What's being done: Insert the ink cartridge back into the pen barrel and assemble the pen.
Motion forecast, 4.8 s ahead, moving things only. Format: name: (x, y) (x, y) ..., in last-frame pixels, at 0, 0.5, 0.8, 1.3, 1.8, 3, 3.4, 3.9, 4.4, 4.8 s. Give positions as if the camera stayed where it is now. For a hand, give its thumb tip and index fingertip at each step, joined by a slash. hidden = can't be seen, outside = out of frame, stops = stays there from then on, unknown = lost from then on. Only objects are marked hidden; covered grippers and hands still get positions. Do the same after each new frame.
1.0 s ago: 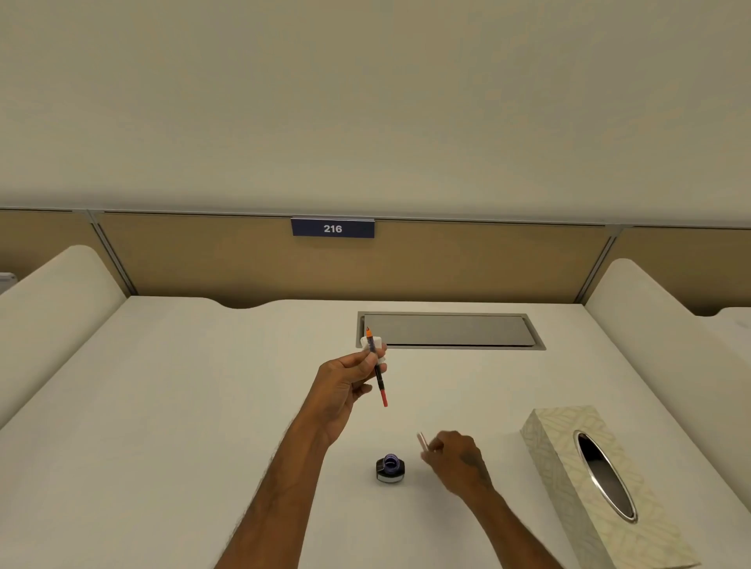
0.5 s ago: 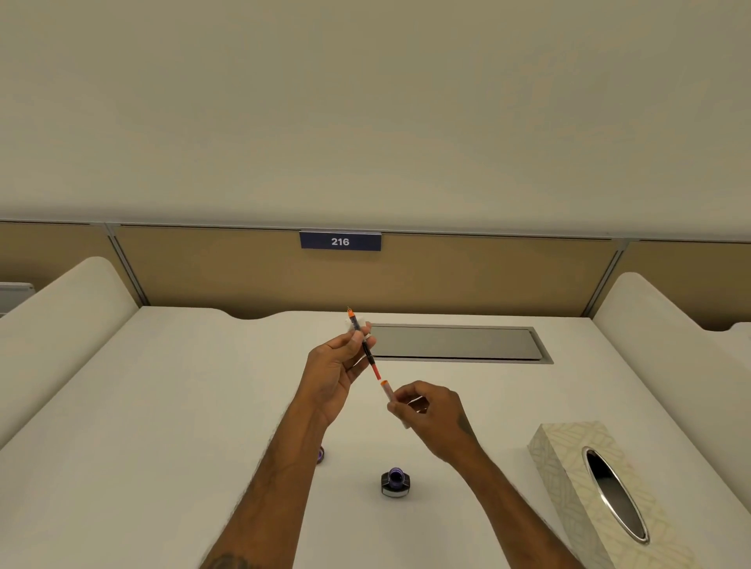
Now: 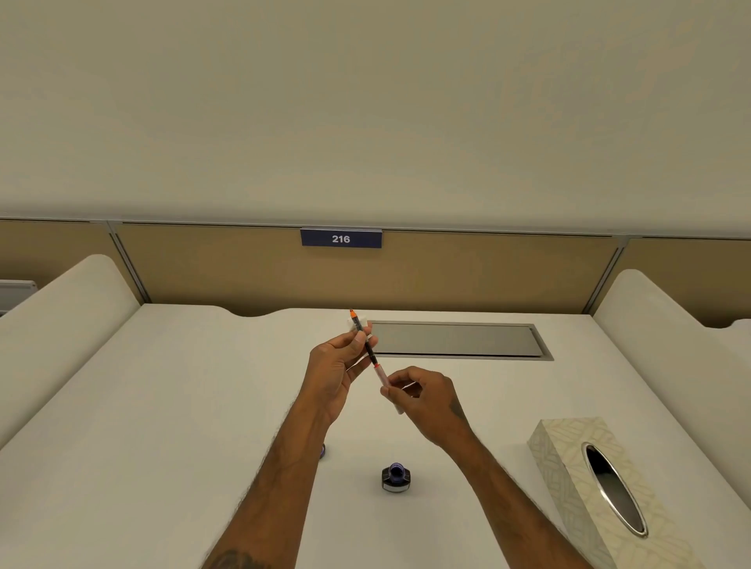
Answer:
orange-tipped pen section with ink cartridge: (366, 344) (372, 344) (373, 347) (377, 352) (377, 352) (378, 348) (378, 348) (379, 348) (380, 350) (381, 356)
translucent pen barrel: (390, 389) (385, 366) (389, 367) (392, 372) (392, 372) (389, 369) (390, 369) (391, 367) (391, 368) (390, 376)
small white paper towel: (363, 331) (367, 335) (370, 337) (375, 340) (374, 340) (377, 338) (378, 339) (378, 337) (381, 340) (383, 344)
left hand: (361, 336)/(370, 327) (374, 339)/(383, 343) (373, 341)/(382, 345) (377, 347)/(387, 352) (375, 347)/(386, 351) (378, 344)/(389, 348) (380, 344)/(391, 351) (381, 343)/(390, 349) (381, 346)/(392, 352) (383, 350)/(394, 354)
right hand: (383, 389)/(385, 383) (381, 372)/(389, 368) (390, 373)/(392, 362) (387, 382)/(395, 372) (385, 378)/(396, 365) (388, 373)/(388, 367) (387, 373)/(389, 368) (393, 368)/(385, 374) (392, 369)/(385, 377) (393, 375)/(380, 392)

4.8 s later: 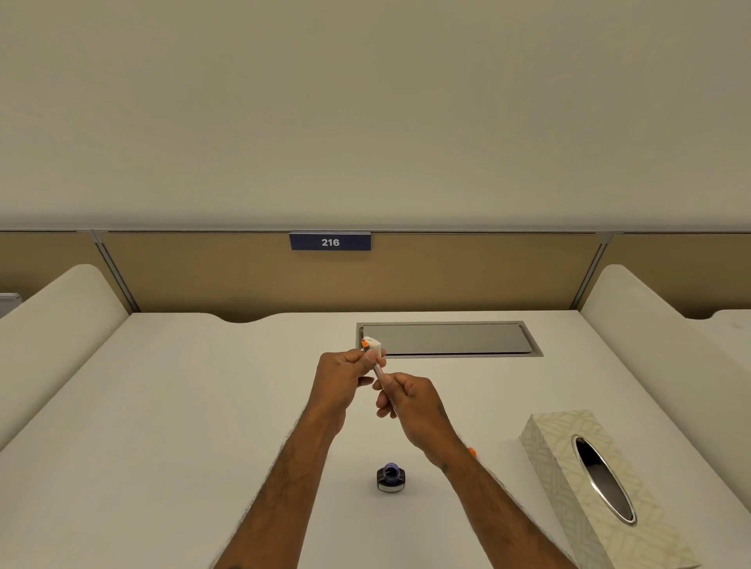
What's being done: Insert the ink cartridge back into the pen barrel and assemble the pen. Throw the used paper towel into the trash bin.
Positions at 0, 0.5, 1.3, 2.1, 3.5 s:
orange-tipped pen section with ink cartridge: (372, 357) (378, 369) (430, 441) (429, 454) hidden
translucent pen barrel: (381, 377) (387, 391) (433, 458) (434, 469) hidden
small white paper towel: (373, 345) (374, 358) (365, 418) (356, 418) outside
left hand: (373, 351)/(385, 355) (381, 365)/(388, 371) (370, 417)/(363, 408) (362, 426)/(362, 417) outside
right hand: (384, 376)/(372, 392) (386, 388)/(383, 398) (433, 458)/(433, 464) (428, 465)/(438, 474) outside

